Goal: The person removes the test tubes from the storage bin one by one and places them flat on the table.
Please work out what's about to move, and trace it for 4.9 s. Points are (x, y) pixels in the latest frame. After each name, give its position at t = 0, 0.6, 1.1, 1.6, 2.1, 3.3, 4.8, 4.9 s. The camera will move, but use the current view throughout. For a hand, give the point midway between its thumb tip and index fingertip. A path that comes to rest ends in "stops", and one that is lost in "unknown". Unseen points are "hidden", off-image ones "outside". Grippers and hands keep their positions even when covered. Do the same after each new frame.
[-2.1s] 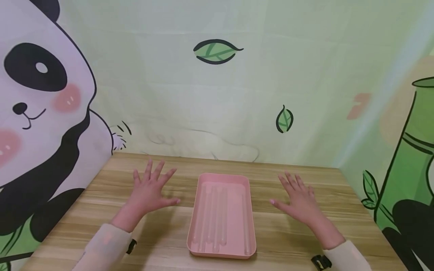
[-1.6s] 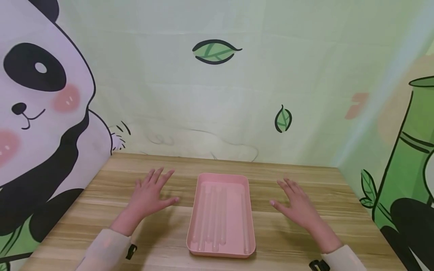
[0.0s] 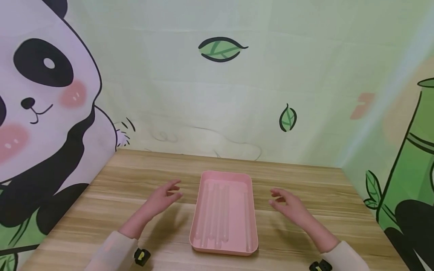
clear glass test tube: (247, 218) (247, 218) (247, 218) (247, 218) (247, 218) (246, 218) (233, 218) (232, 218)
left hand: (183, 183) (186, 185) (189, 189) (193, 193) (195, 194) (197, 198) stops
right hand: (263, 191) (259, 188) (254, 184) (249, 184) (243, 189) (237, 190) (228, 194) (227, 194)

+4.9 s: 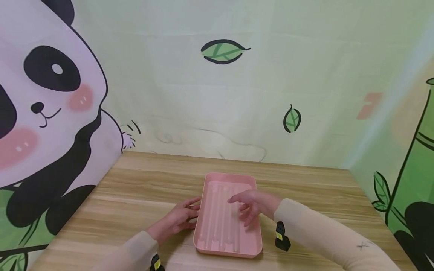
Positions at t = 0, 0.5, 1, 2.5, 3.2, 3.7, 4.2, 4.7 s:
clear glass test tube: (236, 220) (237, 220) (236, 219) (234, 217) (232, 215) (236, 213) (244, 213) (259, 217)
right hand: (231, 196) (230, 199) (233, 204) (231, 199) (229, 199) (232, 194) (239, 194) (253, 197)

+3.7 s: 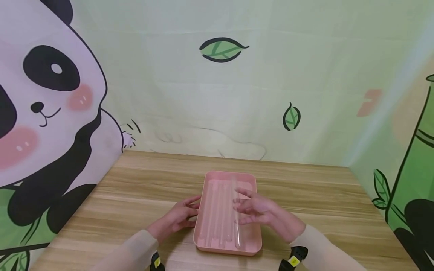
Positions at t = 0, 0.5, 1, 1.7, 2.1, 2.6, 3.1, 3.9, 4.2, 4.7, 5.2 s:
clear glass test tube: (236, 212) (243, 211) (258, 215) (270, 217) (273, 214) (270, 216) (269, 218) stops
right hand: (232, 192) (239, 192) (252, 195) (262, 198) (263, 195) (264, 200) (261, 201) (262, 201) (261, 201) stops

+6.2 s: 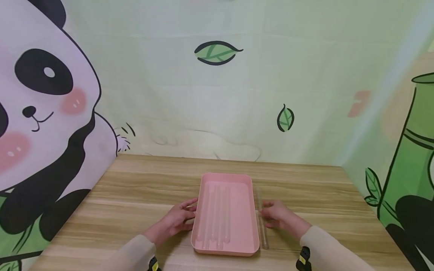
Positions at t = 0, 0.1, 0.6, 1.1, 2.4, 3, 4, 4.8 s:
right hand: (255, 203) (256, 203) (262, 203) (263, 194) (245, 186) (238, 185) (227, 188) (226, 188)

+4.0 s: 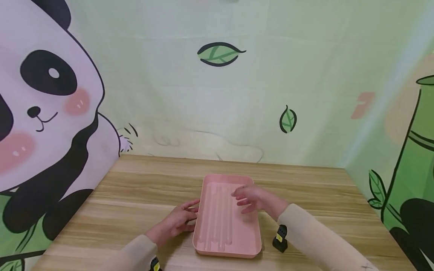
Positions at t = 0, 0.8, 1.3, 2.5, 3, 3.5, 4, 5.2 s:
clear glass test tube: (229, 216) (229, 216) (229, 216) (228, 216) (228, 216) (229, 216) (227, 213) (224, 204)
right hand: (229, 190) (228, 189) (227, 194) (226, 196) (226, 197) (226, 196) (225, 193) (218, 182)

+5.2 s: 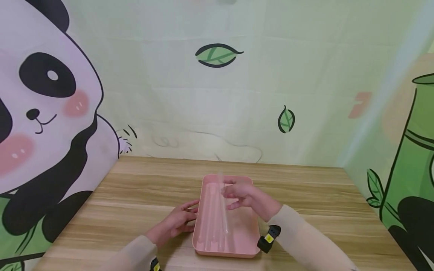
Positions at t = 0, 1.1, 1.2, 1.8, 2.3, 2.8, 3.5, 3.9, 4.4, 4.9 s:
clear glass test tube: (223, 204) (238, 194) (239, 194) (250, 195) (258, 202) (262, 210) (266, 214) (267, 216) stops
right hand: (218, 183) (233, 173) (234, 173) (242, 174) (251, 181) (256, 188) (260, 193) (261, 196) stops

